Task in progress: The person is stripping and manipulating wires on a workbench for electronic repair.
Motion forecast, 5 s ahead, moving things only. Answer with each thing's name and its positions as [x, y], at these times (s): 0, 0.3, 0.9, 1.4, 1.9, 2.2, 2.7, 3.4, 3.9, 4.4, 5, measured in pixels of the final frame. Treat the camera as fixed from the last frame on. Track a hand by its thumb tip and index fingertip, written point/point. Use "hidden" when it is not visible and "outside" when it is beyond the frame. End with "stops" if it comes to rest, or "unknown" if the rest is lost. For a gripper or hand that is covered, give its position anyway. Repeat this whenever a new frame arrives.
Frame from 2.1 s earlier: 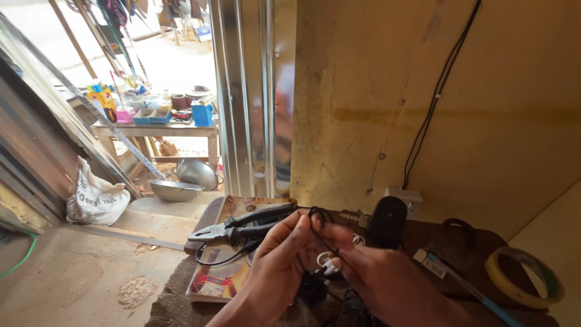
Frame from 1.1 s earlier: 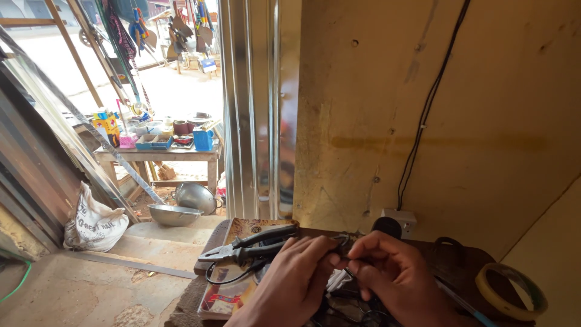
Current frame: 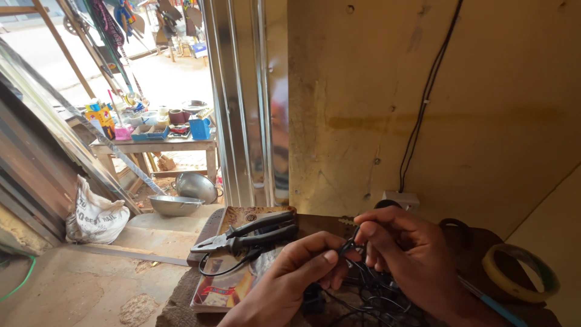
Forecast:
black charger cord with plug: [346, 253] [338, 246] [330, 247] [334, 239] [331, 242] [320, 235] [311, 230] [312, 233] [295, 225] [334, 246] [313, 241]
left hand: [334, 255]/[351, 256] [332, 252]/[349, 252] [323, 255]/[328, 256] [327, 247]/[341, 245] [328, 247]/[344, 252] [319, 240]/[334, 236] [296, 226]/[306, 224] [318, 241]/[324, 209] [303, 230]/[305, 202] [327, 260]/[331, 236] [301, 233]/[308, 226]
right hand: [369, 229]/[359, 223] [355, 241]/[337, 215] [366, 239]/[353, 234] [354, 240]/[341, 223] [347, 242]/[335, 243] [344, 257]/[330, 233] [368, 234]/[354, 225] [335, 290]/[317, 238] [345, 306]/[317, 292] [386, 237]/[377, 221] [363, 245]/[358, 234]

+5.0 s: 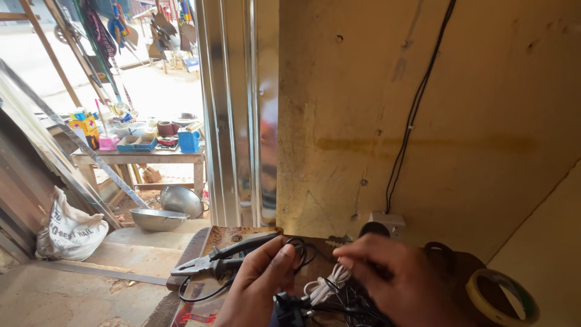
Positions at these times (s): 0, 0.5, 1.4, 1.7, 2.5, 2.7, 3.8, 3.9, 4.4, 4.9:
black charger cord with plug: [296, 259] [314, 263] [288, 241] [283, 239] [315, 267] [312, 260] [333, 259] [327, 257] [291, 251] [297, 242]
left hand: [285, 251]/[292, 243] [298, 257]/[314, 273] [297, 262]/[294, 223] [281, 247]/[291, 220] [317, 281]/[319, 260] [310, 275]/[313, 255] [310, 257]/[323, 269] [304, 251]/[313, 267] [272, 241]/[292, 244] [287, 241]/[309, 223]
right hand: [345, 264]/[341, 252] [344, 265]/[340, 253] [318, 307]/[317, 280] [322, 315]/[325, 297] [368, 270]/[359, 260] [362, 276]/[359, 265] [352, 279]/[348, 265] [348, 274]/[343, 264] [350, 279]/[337, 262] [337, 289]/[334, 276]

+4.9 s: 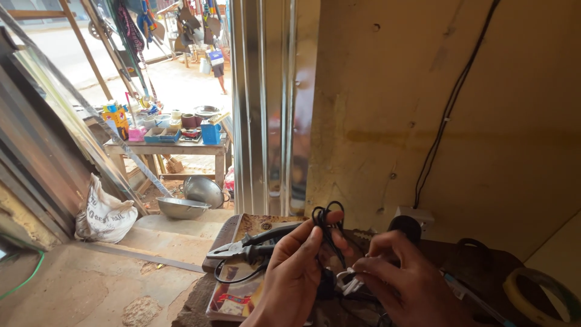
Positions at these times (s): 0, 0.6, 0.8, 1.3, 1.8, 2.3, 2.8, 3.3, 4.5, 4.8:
black charger cord with plug: [325, 231] [348, 242] [362, 247] [363, 246] [362, 246] [358, 248] [357, 254] [360, 244] [365, 251] [364, 249]
left hand: [316, 229]/[338, 213] [345, 254]/[349, 234] [354, 264]/[359, 244] [353, 263]/[358, 242] [356, 263]/[353, 250] [350, 259]/[357, 245] [340, 257]/[339, 254] [356, 258]/[358, 223] [355, 264]/[364, 233] [360, 270]/[358, 227]
right hand: [363, 280]/[359, 267] [363, 275]/[368, 267] [368, 270]/[369, 263] [372, 267]/[368, 251] [369, 269]/[368, 253] [358, 275]/[359, 247] [353, 281]/[362, 243] [358, 274]/[374, 201] [365, 275]/[367, 254] [369, 271]/[370, 252]

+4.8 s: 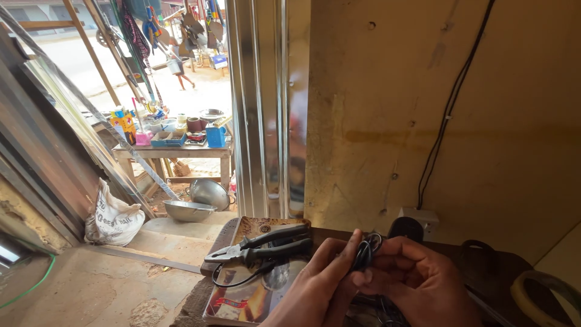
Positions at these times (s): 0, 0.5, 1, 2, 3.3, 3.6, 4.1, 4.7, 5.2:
black charger cord with plug: [364, 254] [365, 257] [366, 270] [368, 267] [303, 219] [311, 221] [300, 220] [300, 220] [308, 225]
bundled white cable: [353, 284] [353, 284] [353, 284] [353, 284] [353, 284] [353, 284] [353, 284] [353, 284] [352, 252]
left hand: [359, 277]/[357, 232] [354, 277]/[357, 237] [345, 271]/[347, 253] [364, 279]/[352, 237] [296, 219]/[312, 227] [303, 222]/[311, 235] [292, 219]/[310, 227] [293, 220]/[311, 230] [303, 227]/[312, 229]
right hand: [371, 277]/[372, 258] [371, 277]/[376, 259] [366, 287]/[364, 244] [379, 278]/[372, 255] [388, 248]/[381, 232] [365, 281]/[364, 262] [396, 306]/[402, 296] [367, 298]/[360, 260] [368, 263]/[365, 250]

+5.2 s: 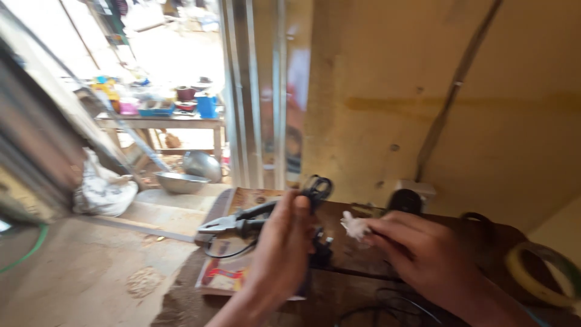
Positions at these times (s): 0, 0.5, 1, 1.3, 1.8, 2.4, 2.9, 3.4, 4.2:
black charger cord with plug: [310, 198] [339, 222] [323, 211] [307, 200] [327, 210] [330, 213] [314, 202] [293, 183] [278, 171]
bundled white cable: [356, 227] [356, 239] [352, 233] [343, 220] [369, 243] [361, 242] [352, 237] [331, 209] [319, 195]
twisted strip of clear tape: hidden hidden hidden hidden hidden [389, 228] [373, 238] [369, 233] [367, 214]
left hand: [305, 201]/[313, 203] [347, 239]/[338, 202] [326, 223]/[327, 202] [314, 214]/[313, 203] [330, 234]/[322, 201] [338, 228]/[331, 204] [327, 220]/[327, 204] [307, 198]/[306, 188] [291, 184]/[292, 177]
right hand: [373, 239]/[370, 225] [366, 271]/[364, 256] [402, 231]/[395, 233] [371, 249]/[363, 245] [368, 256]/[347, 218] [405, 222]/[398, 220] [391, 250]/[393, 262] [405, 247]/[410, 253] [405, 223]/[404, 230]

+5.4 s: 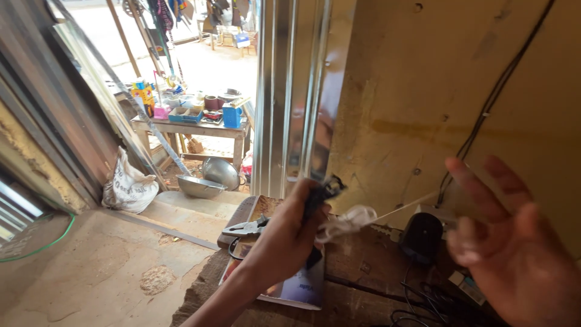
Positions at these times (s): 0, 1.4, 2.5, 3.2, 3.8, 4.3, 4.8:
black charger cord with plug: [317, 197] [300, 183] [297, 185] [273, 169] [166, 170] [217, 162] [237, 171]
bundled white cable: [345, 224] [335, 207] [321, 206] [311, 183] [199, 147] [263, 157] [284, 170]
twisted strip of clear tape: [405, 206] [395, 187] [400, 232] [446, 207] [435, 223] [425, 236] hidden
left hand: [321, 212]/[324, 197] [314, 194]/[308, 190] [304, 193]/[297, 186] [287, 173]/[287, 171] [176, 158]/[170, 154] [235, 155]/[225, 163] [254, 167]/[241, 164]
right hand: [532, 205]/[486, 165] [483, 197]/[483, 164] [558, 198]/[472, 177] [474, 204]/[461, 179] [514, 199]/[511, 188] [537, 201]/[531, 195] outside

